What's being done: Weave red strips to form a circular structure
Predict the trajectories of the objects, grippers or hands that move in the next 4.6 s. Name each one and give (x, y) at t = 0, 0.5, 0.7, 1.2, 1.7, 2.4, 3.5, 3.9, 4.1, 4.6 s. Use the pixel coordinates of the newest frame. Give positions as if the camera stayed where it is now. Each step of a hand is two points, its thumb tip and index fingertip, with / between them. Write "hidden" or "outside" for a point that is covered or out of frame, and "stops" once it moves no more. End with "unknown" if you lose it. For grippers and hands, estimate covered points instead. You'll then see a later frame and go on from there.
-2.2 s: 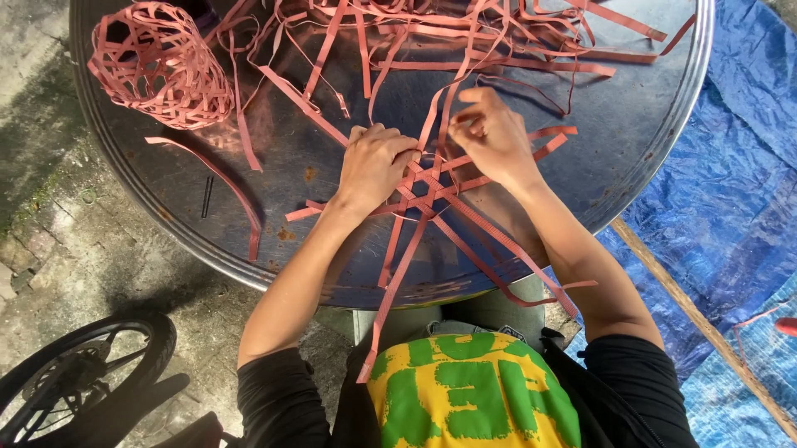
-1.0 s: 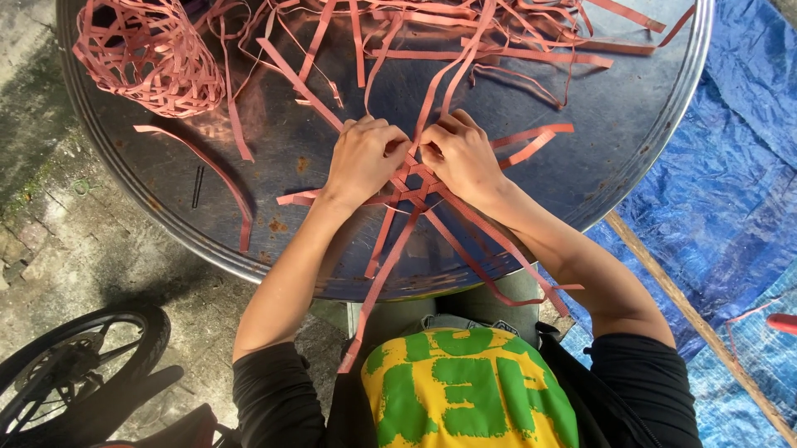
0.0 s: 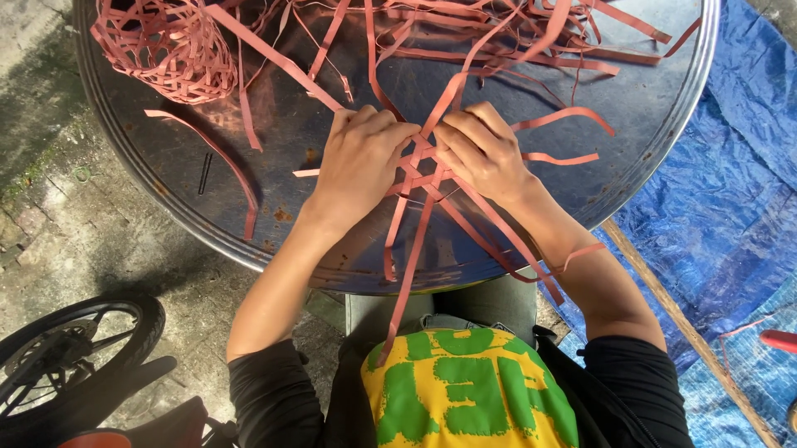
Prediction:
star-shaped woven red strip base: (425, 165) (423, 166) (427, 167) (434, 175) (426, 170) (433, 177) (403, 148) (404, 147) (403, 148) (398, 144)
short thin curved red strip: (530, 81) (530, 81) (530, 81) (530, 81) (530, 81) (530, 81) (530, 81) (530, 81) (539, 86) (550, 69)
left hand: (404, 133)/(414, 136) (417, 137)/(414, 132) (425, 129)/(417, 141) (432, 144)/(424, 148) (422, 131)/(411, 142) (421, 141)/(426, 147) (389, 111)/(389, 115) (389, 110)/(386, 119) (387, 111)/(386, 119) (381, 107)/(379, 114)
right hand: (444, 125)/(436, 135) (453, 116)/(440, 133) (455, 121)/(445, 135) (445, 135)/(443, 144) (490, 100)/(475, 95) (512, 79)/(442, 54) (715, 87)/(727, 66) (550, 94)/(559, 85) (544, 93)/(544, 90) (560, 81)/(542, 82)

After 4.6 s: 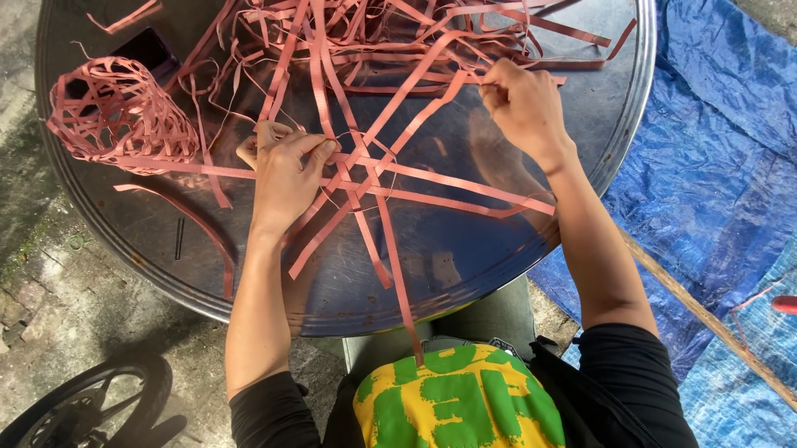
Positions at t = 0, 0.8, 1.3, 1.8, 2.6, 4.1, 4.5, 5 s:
star-shaped woven red strip base: (357, 173) (335, 164) (351, 157) (359, 160) (372, 158) (379, 179) stops
pile of loose red strips: (396, 37) (396, 37) (396, 37) (396, 37) (396, 37) (394, 25) (383, 19) (390, 22)
short thin curved red strip: (483, 85) (439, 136) stops
left hand: (334, 142)/(335, 148) (304, 133)/(308, 147) (323, 128)/(317, 128) (329, 132)/(329, 140) (341, 130)/(342, 140) (351, 156)/(350, 169) stops
right hand: (503, 90)/(487, 93) (451, 123)/(450, 106) (490, 68)/(487, 68) (458, 88)/(467, 83) (458, 107)/(464, 101) (465, 32)/(462, 25) (498, 13)/(498, 17) (457, 16)/(451, 5)

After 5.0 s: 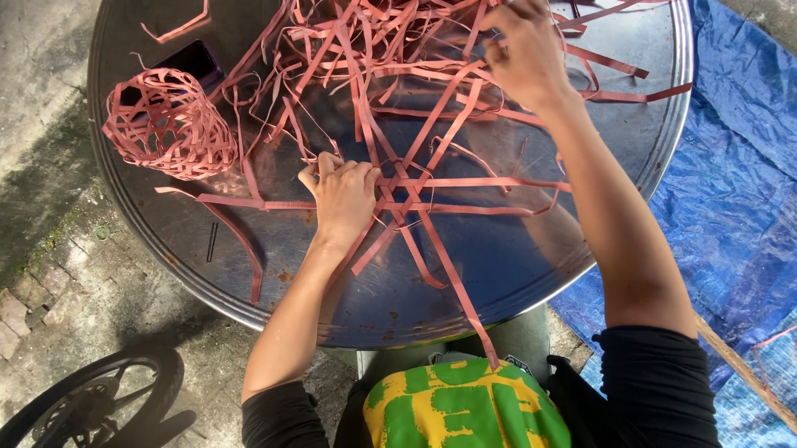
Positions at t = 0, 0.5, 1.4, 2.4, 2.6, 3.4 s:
pile of loose red strips: (423, 44) (424, 39) (412, 46) (423, 56) (425, 56) (437, 55)
right hand: (490, 40)/(484, 29) (425, 47)/(419, 36) (453, 14)/(448, 29) outside/(517, 1) outside/(511, 11) (424, 65)/(389, 52)

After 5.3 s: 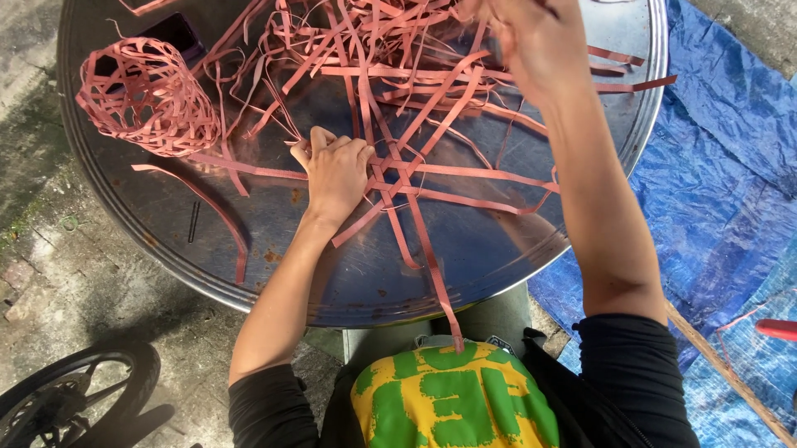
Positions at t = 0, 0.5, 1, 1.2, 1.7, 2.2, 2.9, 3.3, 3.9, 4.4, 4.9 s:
left hand: (371, 149)/(364, 156) (370, 145)/(367, 152) (382, 165)/(384, 167) (380, 174)/(383, 163) (380, 169)/(384, 155) (378, 171)/(383, 156) (383, 171)/(387, 158) (380, 172)/(386, 160) (381, 174)/(389, 163) stops
right hand: outside (391, 153)/(387, 147) (393, 159)/(389, 154) (391, 162)/(389, 158) (392, 171)/(389, 169) (394, 173)/(404, 178) (404, 166)/(389, 166) (399, 170)/(400, 169) (393, 180)/(400, 185) (392, 168)/(399, 171) (390, 176)/(383, 174)

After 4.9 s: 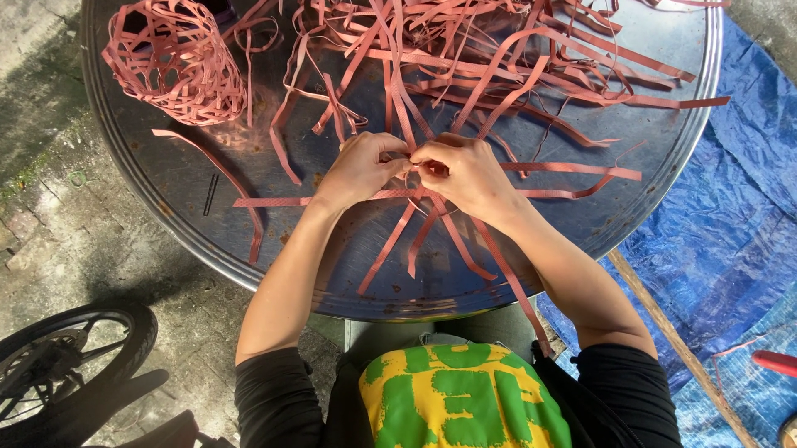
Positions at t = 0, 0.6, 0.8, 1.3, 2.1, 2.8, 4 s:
left hand: (411, 166)/(420, 156) (415, 166)/(422, 154) (415, 167)/(423, 152) (418, 173)/(419, 149) (408, 161)/(423, 149) (390, 164)/(401, 160) (396, 172)/(400, 150)

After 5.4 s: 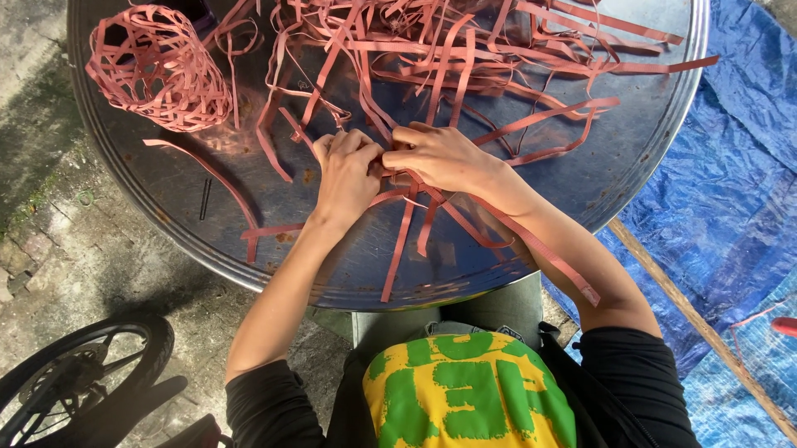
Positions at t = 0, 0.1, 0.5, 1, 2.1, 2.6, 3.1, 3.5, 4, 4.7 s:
left hand: (376, 162)/(383, 160) (365, 158)/(371, 157) (379, 166)/(380, 145) (390, 163)/(391, 154) (397, 163)/(380, 145) (392, 157)/(391, 150) (388, 161)/(385, 155) (391, 165)/(390, 151) (389, 160)/(388, 156) (385, 160)/(384, 154)
right hand: (398, 164)/(398, 167) (398, 164)/(398, 168) (398, 164)/(403, 166) (410, 157)/(403, 161) (398, 152)/(382, 146) (404, 149)/(402, 147) (398, 153)/(402, 157) (402, 155)/(404, 157) (397, 157)/(400, 155) (397, 163)/(399, 160)

